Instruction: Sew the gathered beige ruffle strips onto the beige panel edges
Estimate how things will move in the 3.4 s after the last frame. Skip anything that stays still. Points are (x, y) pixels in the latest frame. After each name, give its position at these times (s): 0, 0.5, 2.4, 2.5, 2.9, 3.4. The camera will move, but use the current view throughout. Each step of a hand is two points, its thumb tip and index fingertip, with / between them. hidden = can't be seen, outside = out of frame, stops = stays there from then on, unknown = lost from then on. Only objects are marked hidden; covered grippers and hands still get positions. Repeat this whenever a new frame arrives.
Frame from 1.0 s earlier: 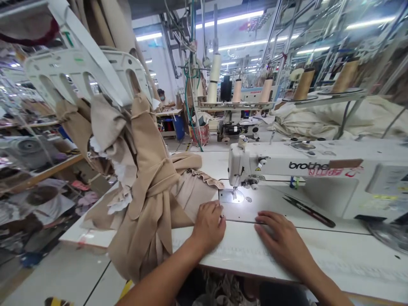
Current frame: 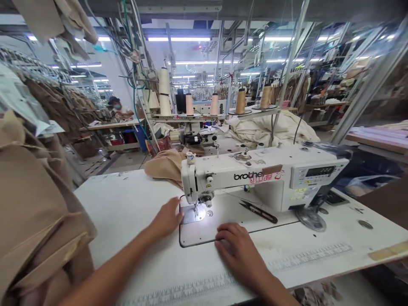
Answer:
large beige fabric panel: (38, 221) outside outside outside (153, 296) (161, 276)
left hand: (189, 206)/(186, 199) outside unknown
right hand: (219, 241)/(216, 242) (218, 259)/(219, 251) outside outside/(218, 304) (219, 240)/(216, 225) (224, 242)/(222, 236)

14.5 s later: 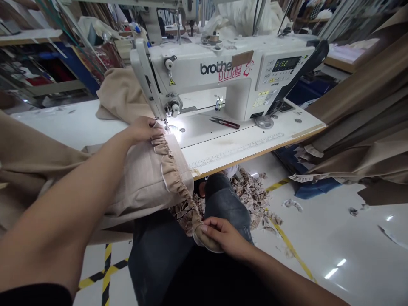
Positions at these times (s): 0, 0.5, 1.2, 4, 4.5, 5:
large beige fabric panel: (137, 178) (140, 182) (142, 185) hidden (142, 186) (135, 186)
gathered beige ruffle strip: (175, 183) (176, 182) (184, 187) (151, 136) (169, 163) (169, 163)
left hand: (165, 127)/(161, 129) (167, 132)/(163, 130) (175, 127)/(163, 131) (149, 122)/(150, 130) (157, 130)/(158, 134) (163, 138)/(164, 142)
right hand: (200, 226)/(199, 234) (186, 198)/(185, 197) (206, 255)/(208, 262) (152, 144)/(164, 149) (161, 145)/(172, 150) (167, 143)/(170, 143)

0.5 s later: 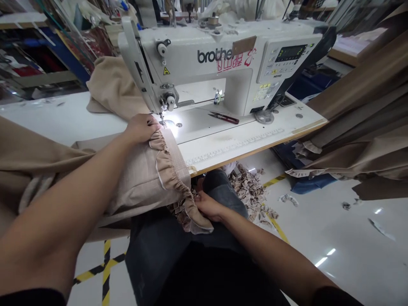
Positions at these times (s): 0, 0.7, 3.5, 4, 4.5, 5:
gathered beige ruffle strip: (172, 178) (181, 184) (145, 132) (164, 159) (164, 160) (169, 159)
left hand: (163, 127)/(158, 125) (171, 122)/(159, 125) (142, 116)/(144, 125) (151, 125)/(152, 129) (158, 133)/(160, 138) (164, 132)/(158, 128)
right hand: (183, 195)/(182, 194) (203, 253)/(205, 259) (146, 140)/(159, 145) (156, 141)/(167, 146) (162, 138)/(165, 139) (166, 125)/(166, 129)

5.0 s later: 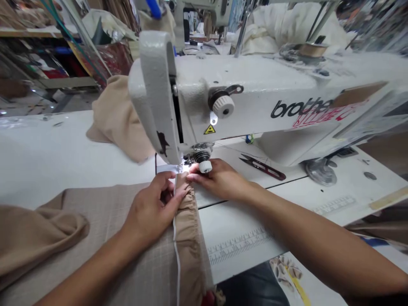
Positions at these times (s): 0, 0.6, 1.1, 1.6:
large beige fabric panel: (121, 251) (123, 238) (117, 233) (117, 234)
left hand: (184, 190)/(176, 177) (185, 195)/(173, 165) (189, 199)/(186, 188) (192, 204)/(193, 190)

